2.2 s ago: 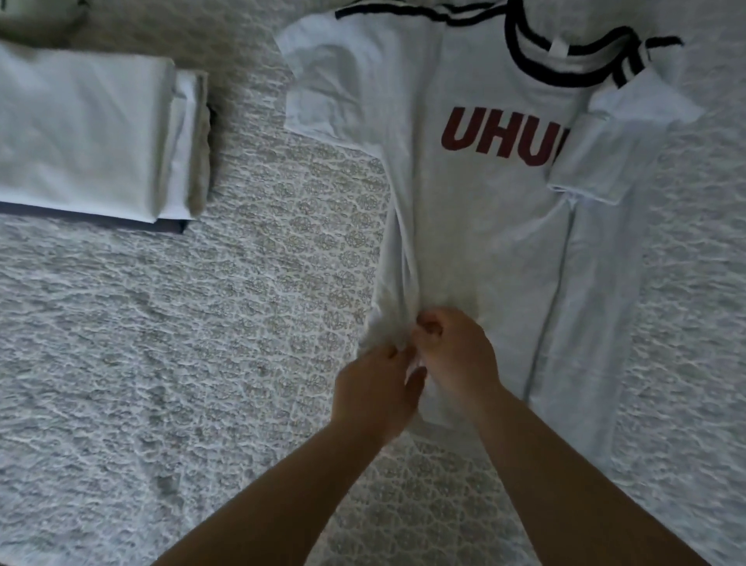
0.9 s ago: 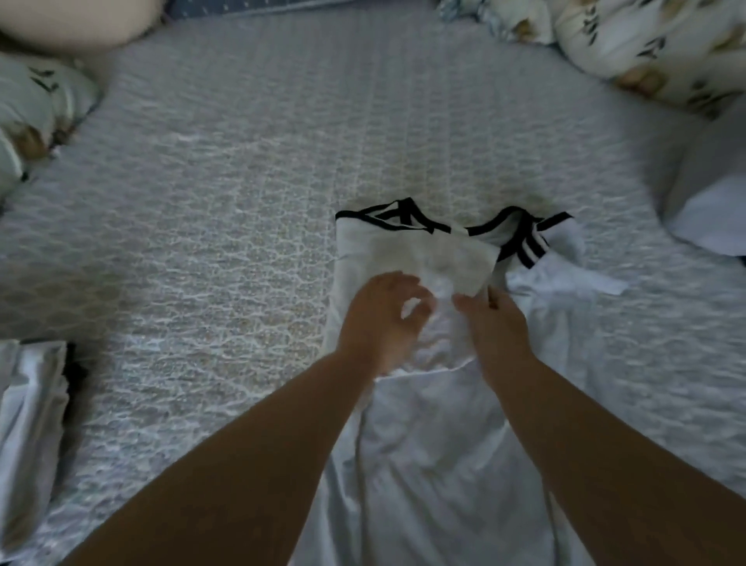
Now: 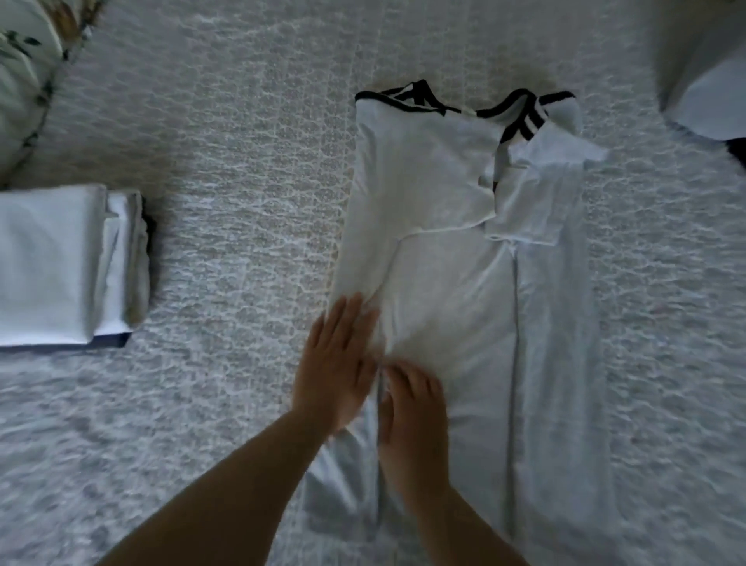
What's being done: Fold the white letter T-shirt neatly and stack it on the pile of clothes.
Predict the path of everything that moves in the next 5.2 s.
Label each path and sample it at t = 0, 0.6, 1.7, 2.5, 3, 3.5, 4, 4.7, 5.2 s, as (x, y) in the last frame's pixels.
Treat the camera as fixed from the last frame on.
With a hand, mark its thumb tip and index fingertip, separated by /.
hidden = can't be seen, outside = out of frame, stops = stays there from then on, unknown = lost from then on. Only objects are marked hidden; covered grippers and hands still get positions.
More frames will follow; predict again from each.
white letter T-shirt: (460, 309) (461, 319) (469, 323) (485, 339) (492, 335) (478, 419) (475, 375) (472, 386) (474, 386)
left hand: (375, 343)/(372, 303) (314, 468)/(319, 493) (402, 541)/(379, 484) (375, 563)/(392, 517) (347, 533)/(401, 501) outside (360, 403)/(329, 380) (338, 493)/(331, 510) (332, 428)/(343, 431)
right hand: (387, 386)/(382, 366) (372, 468)/(375, 479) outside/(510, 528) outside/(563, 565) outside/(537, 521) outside (563, 428)/(580, 394) (606, 511)/(618, 546) (608, 451)/(598, 460)

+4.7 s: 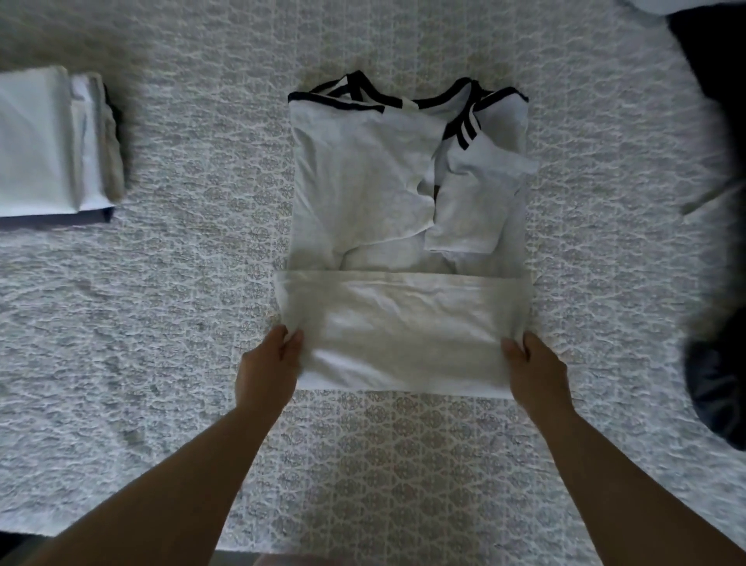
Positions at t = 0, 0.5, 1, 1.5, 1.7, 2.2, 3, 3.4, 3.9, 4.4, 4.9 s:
white letter T-shirt: (406, 245) (407, 245) (403, 252) (404, 253) (402, 260) (404, 332) (394, 300) (392, 301) (387, 252) (379, 235) (392, 220)
left hand: (297, 329)/(293, 344) (288, 278)/(300, 285) (363, 382)/(350, 317) (292, 344)/(322, 313) (289, 349)/(317, 339) (289, 331)/(296, 323) (286, 331)/(281, 328) (281, 337)/(276, 335) (279, 250)/(270, 264) (277, 227)/(274, 250) (277, 211)/(277, 228)
right hand: (505, 334)/(510, 356) (510, 289)/(503, 298) (440, 384)/(445, 329) (499, 358)/(471, 317) (504, 369)/(478, 348) (512, 341)/(517, 346) (511, 307)/(516, 311) (520, 310)/(525, 315) (495, 224)/(503, 229) (503, 219)/(509, 224) (505, 204)/(513, 214)

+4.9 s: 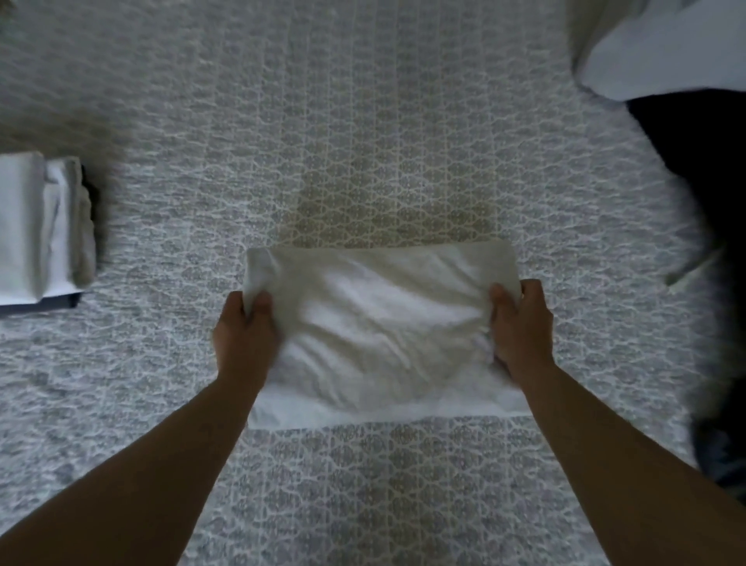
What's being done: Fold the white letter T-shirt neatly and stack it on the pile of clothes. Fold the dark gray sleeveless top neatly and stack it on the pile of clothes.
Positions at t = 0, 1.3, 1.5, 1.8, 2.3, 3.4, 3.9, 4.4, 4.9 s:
white letter T-shirt: (385, 333) hidden hidden hidden outside outside hidden hidden hidden
left hand: (261, 293)/(260, 311) (229, 352)/(235, 359) (107, 345)/(121, 354) outside outside outside (208, 398)/(202, 327) (523, 468)/(522, 382) outside
right hand: (495, 281)/(504, 290) (450, 337)/(457, 337) (362, 313)/(379, 315) (53, 262)/(99, 265) outside outside/(19, 253) (261, 400)/(268, 343) (542, 516)/(553, 445) outside

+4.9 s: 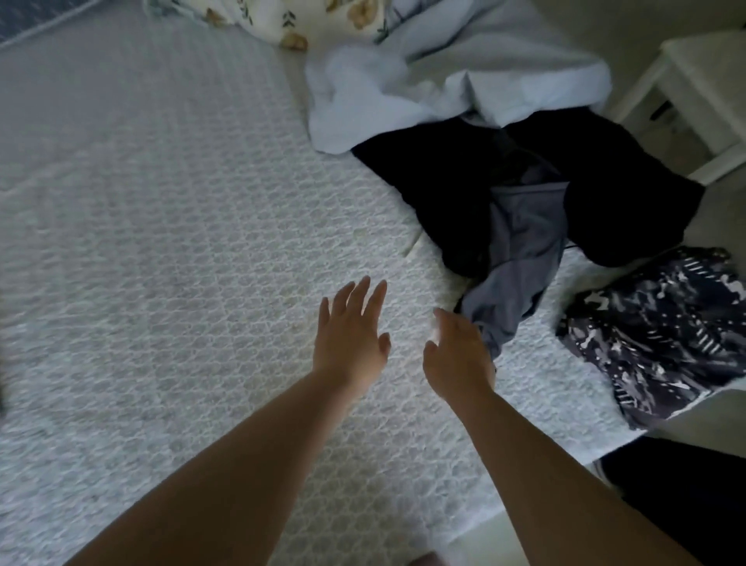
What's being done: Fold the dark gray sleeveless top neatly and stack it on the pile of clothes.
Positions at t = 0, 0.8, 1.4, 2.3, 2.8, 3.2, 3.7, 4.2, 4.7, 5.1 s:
dark gray sleeveless top: (521, 251) (503, 257) (516, 246) hidden hidden hidden hidden hidden hidden hidden
left hand: (386, 325)/(375, 272) (488, 226)/(489, 196) (460, 198)/(441, 195) unknown
right hand: (429, 336)/(436, 303) (511, 212)/(506, 202) (563, 227)/(607, 223) unknown

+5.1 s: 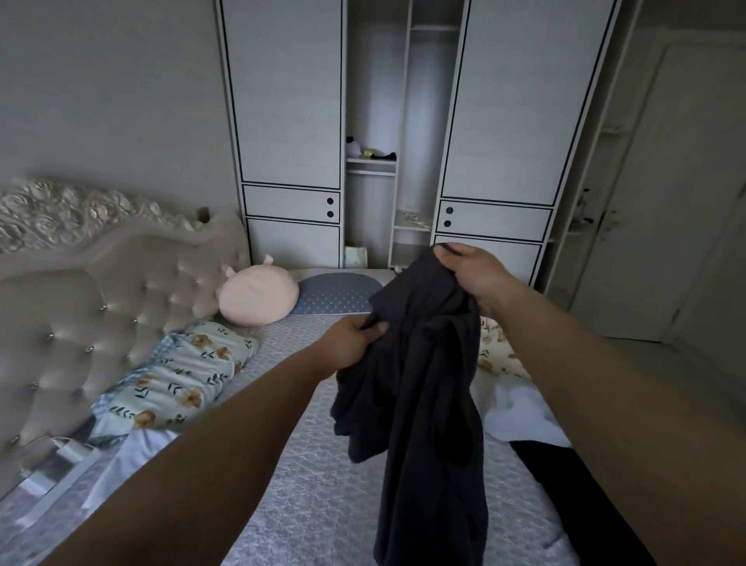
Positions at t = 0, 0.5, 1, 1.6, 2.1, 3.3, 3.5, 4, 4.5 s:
dark gray sleeveless top: (420, 397) (396, 416) (406, 390) (407, 430) (407, 439) (411, 436) (404, 432) (395, 429) (393, 428)
left hand: (389, 321)/(396, 323) (405, 292)/(402, 299) (364, 345)/(355, 359) (367, 297)/(373, 304) (393, 310)/(392, 322) (302, 281)/(305, 282) (294, 287)/(294, 292) (303, 289)/(309, 294) (275, 292)/(275, 294)
right hand: (430, 250)/(426, 247) (390, 312)/(398, 301) (396, 274)/(400, 272) (427, 301)/(439, 294) (401, 330)/(408, 326) (472, 337)/(512, 343) (468, 304)/(473, 328) (516, 324)/(512, 325) (464, 308)/(462, 327)

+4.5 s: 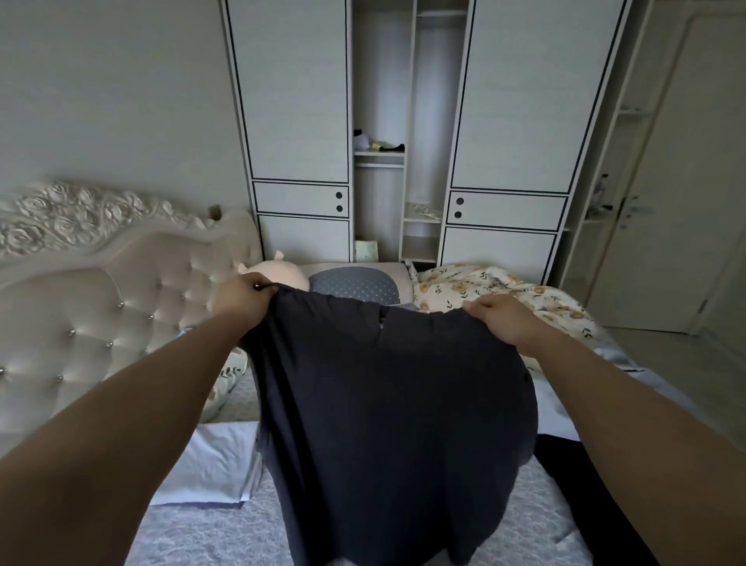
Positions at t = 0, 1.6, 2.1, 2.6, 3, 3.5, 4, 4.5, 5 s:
dark gray sleeveless top: (390, 420) (370, 434) (400, 495) outside outside outside outside (400, 475) (400, 460)
left hand: (273, 287)/(274, 289) (298, 284)/(300, 295) (306, 360)/(297, 370) (287, 505)/(277, 524) (222, 415)/(229, 396) (284, 502)/(298, 479) (316, 482)/(313, 488) (373, 484)/(368, 463) (365, 521)/(359, 497)
right hand: (461, 300)/(461, 320) (464, 333)/(476, 334) (555, 400)/(554, 395) (580, 537)/(572, 548) (664, 412)/(658, 453) (538, 496)/(529, 493) (441, 498)/(442, 512) (395, 478)/(406, 459) (389, 526)/(404, 504)

